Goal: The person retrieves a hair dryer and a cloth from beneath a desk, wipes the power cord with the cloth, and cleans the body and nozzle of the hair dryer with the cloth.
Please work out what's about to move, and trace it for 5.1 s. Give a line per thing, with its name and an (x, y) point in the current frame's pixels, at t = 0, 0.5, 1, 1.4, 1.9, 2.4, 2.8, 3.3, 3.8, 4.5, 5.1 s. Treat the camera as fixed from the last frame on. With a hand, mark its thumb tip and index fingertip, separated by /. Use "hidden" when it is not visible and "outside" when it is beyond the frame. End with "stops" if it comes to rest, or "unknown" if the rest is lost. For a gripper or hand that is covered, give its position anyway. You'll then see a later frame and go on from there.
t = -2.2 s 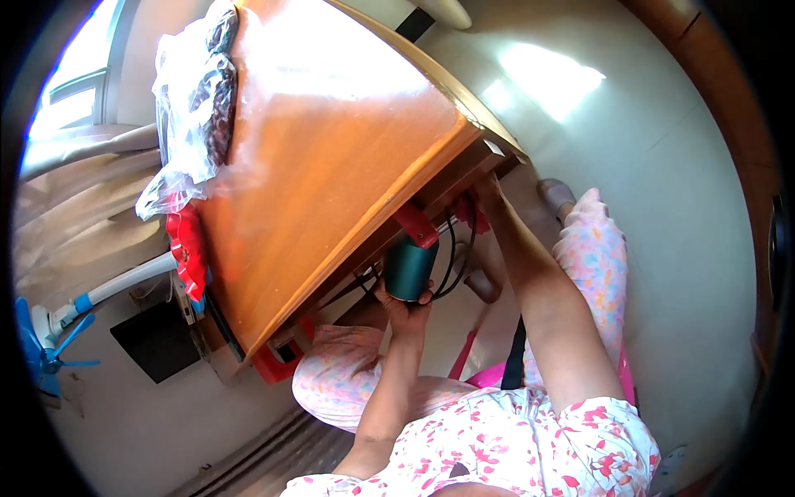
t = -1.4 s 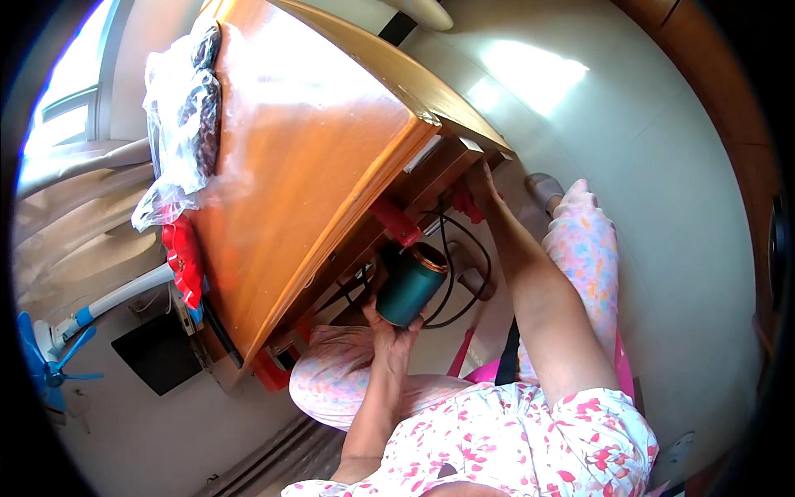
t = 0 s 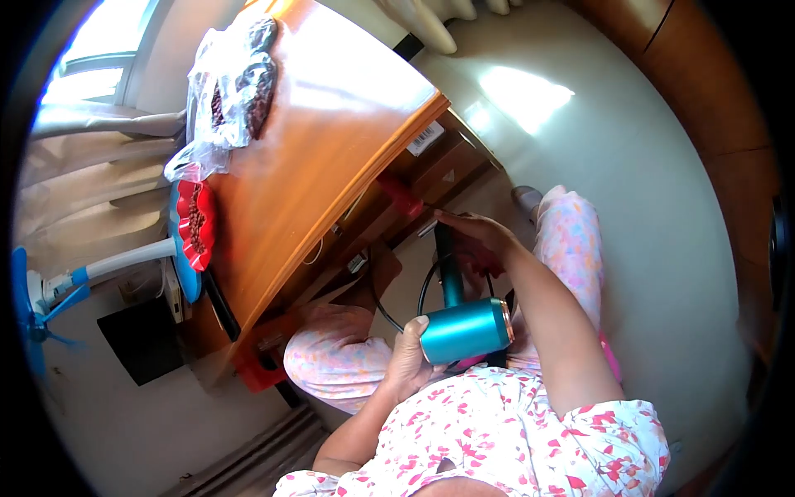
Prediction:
teal hair dryer: (463, 326) (486, 334) (510, 361) (527, 395) (567, 414) (629, 439) hidden hidden hidden hidden hidden
pinkish-red cloth: (478, 258) (525, 262) (542, 329) (522, 325) (530, 363) (562, 381) (697, 387) (712, 394) (594, 277) (549, 197) (531, 195)
black power cord: (400, 304) (406, 263) (429, 235) (451, 224) (414, 204) (527, 178) (603, 195) (616, 230) (539, 177) (543, 158) (512, 171)
left hand: (420, 311)/(436, 323) (444, 312)/(453, 327) (474, 340)/(481, 338) (506, 403)/(505, 360) (452, 331)/(492, 341) (527, 340)/(543, 339) (558, 356)/(553, 342) (297, 354)/(305, 363) (350, 272)/(349, 276) unknown
right hand: (444, 214)/(442, 232) (510, 221)/(505, 232) (526, 285)/(519, 307) (563, 295)/(539, 300) (615, 329)/(537, 305) (690, 384)/(641, 317) unknown

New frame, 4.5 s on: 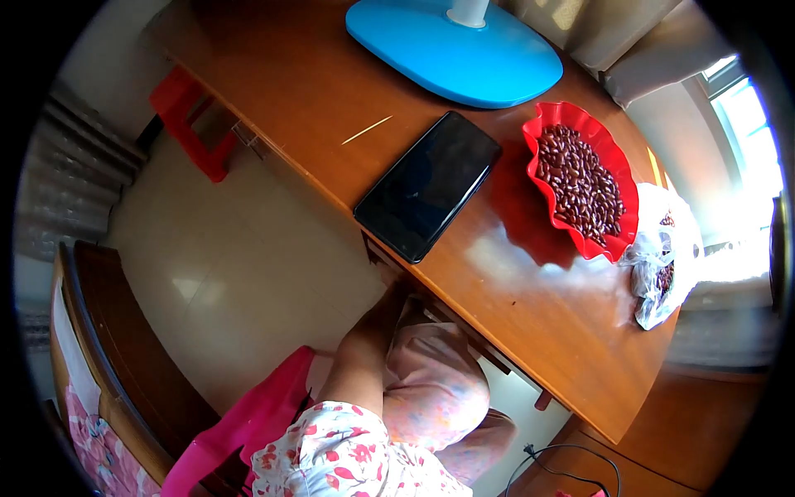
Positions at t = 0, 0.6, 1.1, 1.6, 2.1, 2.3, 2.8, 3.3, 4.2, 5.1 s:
pinkish-red cloth: (596, 493) (594, 488) (591, 483) (578, 489) (571, 492) (566, 492) outside outside outside (476, 486)
black power cord: (571, 454) (557, 439) (553, 439) (558, 439) (560, 443) (560, 441) (554, 444) (595, 455) outside (505, 483)
right hand: (599, 421)/(605, 409) (604, 412)/(609, 400) (606, 410)/(610, 399) (607, 416)/(611, 404) (608, 429)/(612, 418) (606, 435)/(611, 425) (604, 473)/(610, 464) outside outside (503, 475)/(489, 473)

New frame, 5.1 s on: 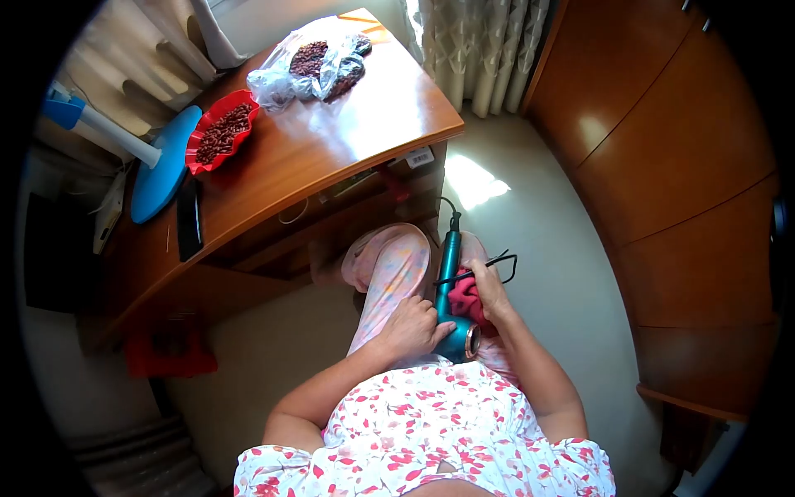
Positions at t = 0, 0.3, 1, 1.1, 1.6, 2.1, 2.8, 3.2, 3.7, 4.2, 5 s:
pinkish-red cloth: (468, 296) (469, 287) (525, 200) (535, 192) (567, 132) (617, 152) (634, 193) (645, 210) (545, 257) (525, 232) (488, 239)
black power cord: (487, 265) (493, 253) (487, 192) (494, 178) (501, 168) (537, 139) (566, 194) (555, 202) (495, 220) (465, 276) (464, 269)
left hand: (451, 326)/(431, 323) (463, 328)/(437, 323) (473, 328)/(436, 321) (473, 329)/(434, 321) (476, 328)/(433, 322) (469, 318)/(433, 316) (471, 205)/(465, 206) (463, 209)/(459, 224) (483, 224)/(481, 243) (495, 238)/(493, 254) (492, 236)/(494, 247)
right hand: (468, 263)/(461, 276) (473, 249)/(469, 256) (577, 157)/(564, 169) (589, 153)/(572, 156) (617, 97)/(592, 83) (655, 113)/(633, 106) (688, 166)/(659, 148) (671, 174)/(645, 172) (578, 226)/(559, 224) (584, 224)/(553, 186) (498, 252)/(482, 231)

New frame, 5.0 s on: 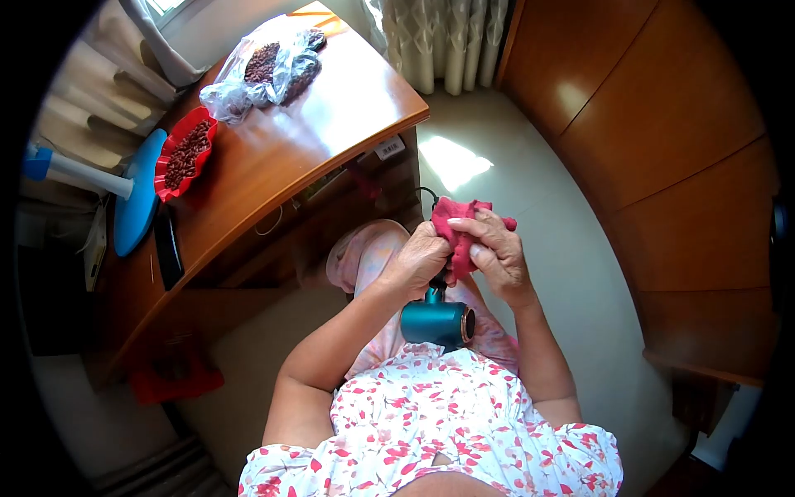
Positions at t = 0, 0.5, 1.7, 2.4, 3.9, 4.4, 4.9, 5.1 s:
pinkish-red cloth: (465, 232) (459, 257) (521, 233) (470, 218) (519, 205) (468, 216) (461, 205) (468, 204)
black power cord: (442, 267) (445, 257) (369, 203) (397, 202) (350, 153) (335, 237) (356, 237) (361, 250)
left hand: (469, 228)/(473, 238) (458, 238)/(449, 268) (233, 237)/(262, 257) (430, 248)/(433, 263) (234, 296)/(252, 300) (410, 247)/(417, 254) (397, 253)/(404, 253) (368, 265)/(376, 265)
right hand: (477, 245)/(456, 225) (465, 231)/(458, 222) (514, 215)/(520, 226) (426, 238)/(453, 236) (515, 183)/(515, 188) (414, 250)/(434, 240) (454, 184)/(459, 193) (471, 161)/(468, 173)

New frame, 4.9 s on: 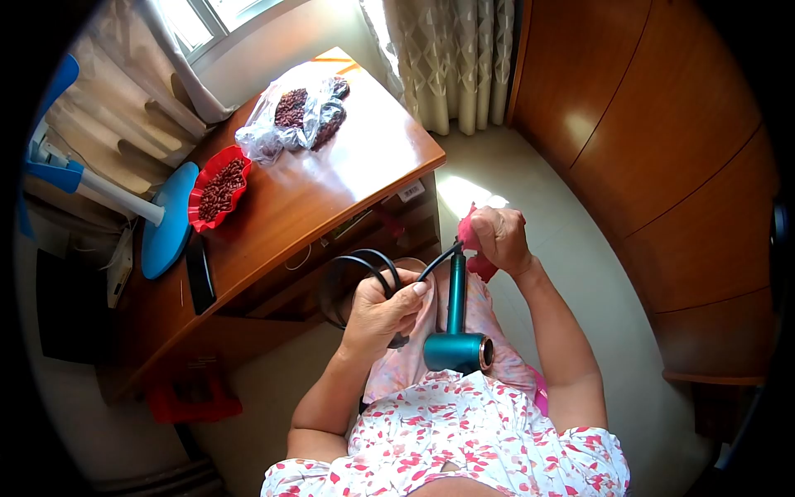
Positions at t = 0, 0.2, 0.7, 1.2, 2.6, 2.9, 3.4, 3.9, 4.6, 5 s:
pinkish-red cloth: (476, 241) (483, 241) (478, 232) (500, 219) (587, 232) (586, 252) (554, 262) (430, 247) (464, 282) (462, 274)
black power cord: (385, 271) (390, 282) (354, 305) (344, 296) hidden (382, 268) (375, 277) (364, 269) (358, 285) (341, 309)
left hand: (422, 284)/(428, 284) (397, 294)/(404, 294) (314, 345)/(330, 336) (284, 342)/(301, 333) unknown
right hand: (469, 223)/(474, 231) (484, 202)/(482, 212) (488, 196)/(481, 205) (542, 207)/(520, 194) (633, 235)/(618, 207) (585, 227)/(594, 213) (539, 245)/(555, 232) (422, 284)/(413, 258) (464, 231)/(462, 238) (467, 208)/(462, 223)

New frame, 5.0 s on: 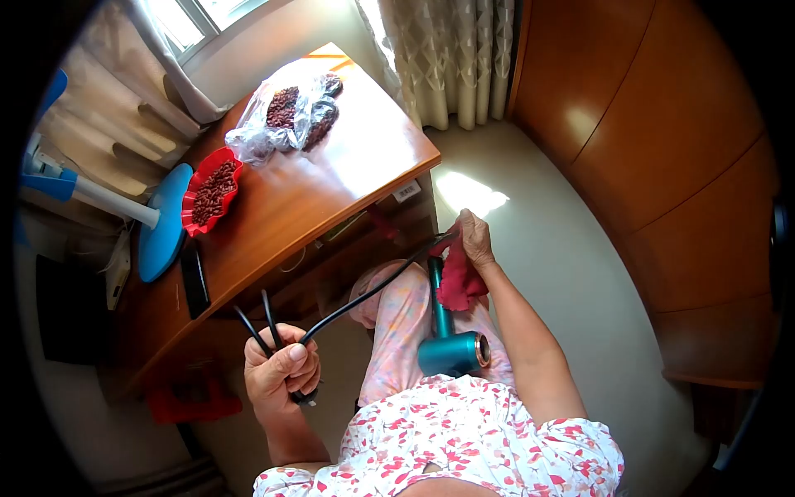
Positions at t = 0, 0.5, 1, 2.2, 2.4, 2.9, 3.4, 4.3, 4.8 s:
teal hair dryer: (450, 347) (450, 347) (450, 347) (444, 346) (441, 348) (437, 344) (449, 326) (438, 321) (415, 230)
pinkish-red cloth: (458, 276) (456, 267) (458, 258) (479, 289) (476, 288) (450, 286) (476, 229) (494, 232) (475, 230)
black power cord: (332, 317) (309, 345) (300, 346) (304, 324) (306, 324) (315, 341) (415, 387) (470, 250) (401, 296)
left hand: (293, 348)/(307, 347) (251, 390)/(269, 380) (237, 386)/(254, 377) (237, 368)/(252, 362) (233, 371)/(247, 363) (225, 375)/(240, 368) (364, 380)/(361, 370) (450, 282)/(471, 300) (459, 298)/(458, 298)
right hand: (463, 209)/(459, 223) (466, 209)/(451, 225) (474, 215)/(462, 220) (433, 294)/(445, 271) (435, 299)/(446, 265) (437, 287)/(443, 283) (483, 261)/(483, 227) (469, 278)/(462, 260) (449, 277)/(441, 265)

